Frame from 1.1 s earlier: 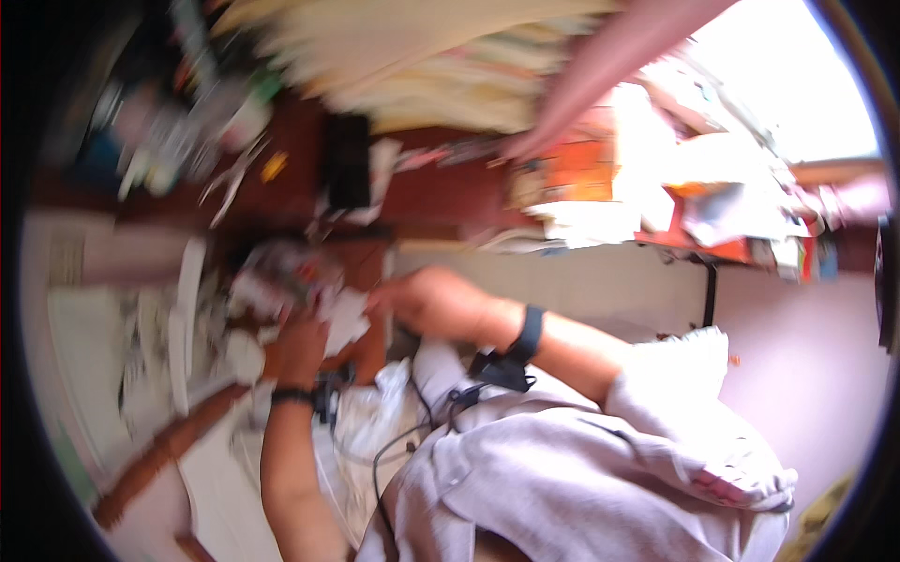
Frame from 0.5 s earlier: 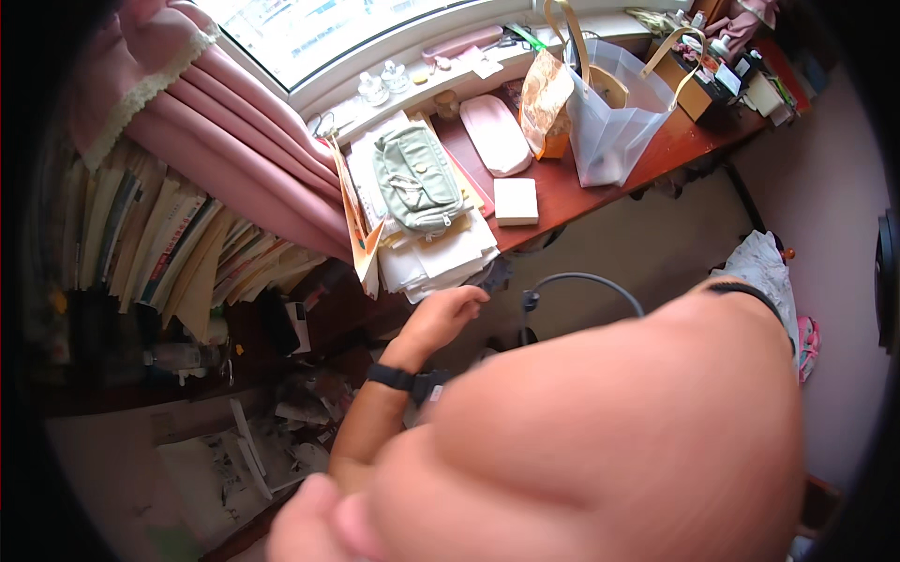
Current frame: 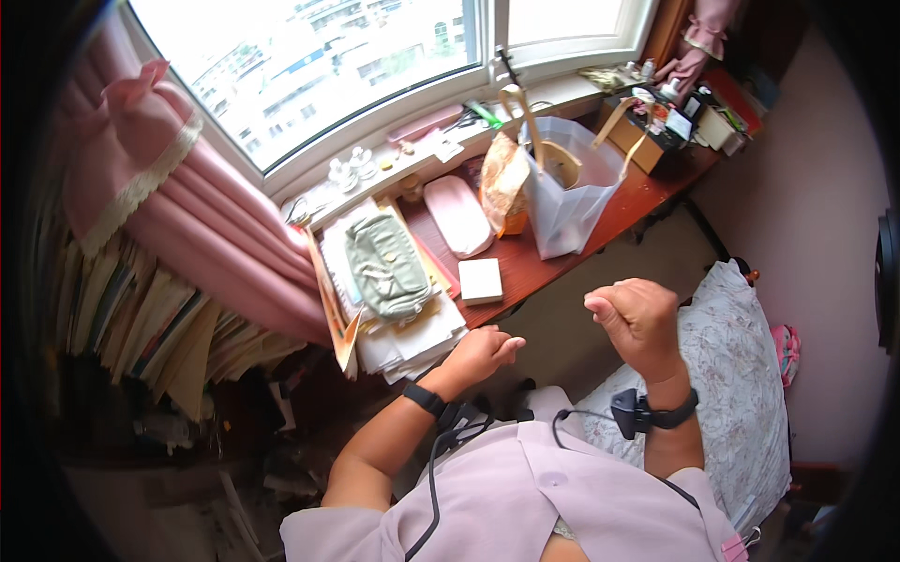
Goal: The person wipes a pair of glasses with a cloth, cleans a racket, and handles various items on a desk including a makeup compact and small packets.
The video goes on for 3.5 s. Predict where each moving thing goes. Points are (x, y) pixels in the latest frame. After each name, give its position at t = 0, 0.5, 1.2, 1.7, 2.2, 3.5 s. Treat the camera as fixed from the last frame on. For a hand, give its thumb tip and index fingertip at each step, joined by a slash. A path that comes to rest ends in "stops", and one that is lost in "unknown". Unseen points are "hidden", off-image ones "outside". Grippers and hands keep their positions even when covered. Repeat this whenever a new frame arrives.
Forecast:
flat white packet: (679, 125) (679, 125) (679, 125) (679, 125) (676, 117) (749, 163)
left hand: (519, 350)/(513, 356) (655, 234)/(679, 253) (667, 150)/(666, 148) (669, 136)/(667, 133) (673, 139)/(676, 126) (733, 177)/(743, 161)
right hand: (595, 304)/(596, 291) (658, 259)/(662, 234) (714, 260)/(710, 257) (703, 174)/(701, 171) (688, 124)/(686, 120) (743, 155)/(740, 160)

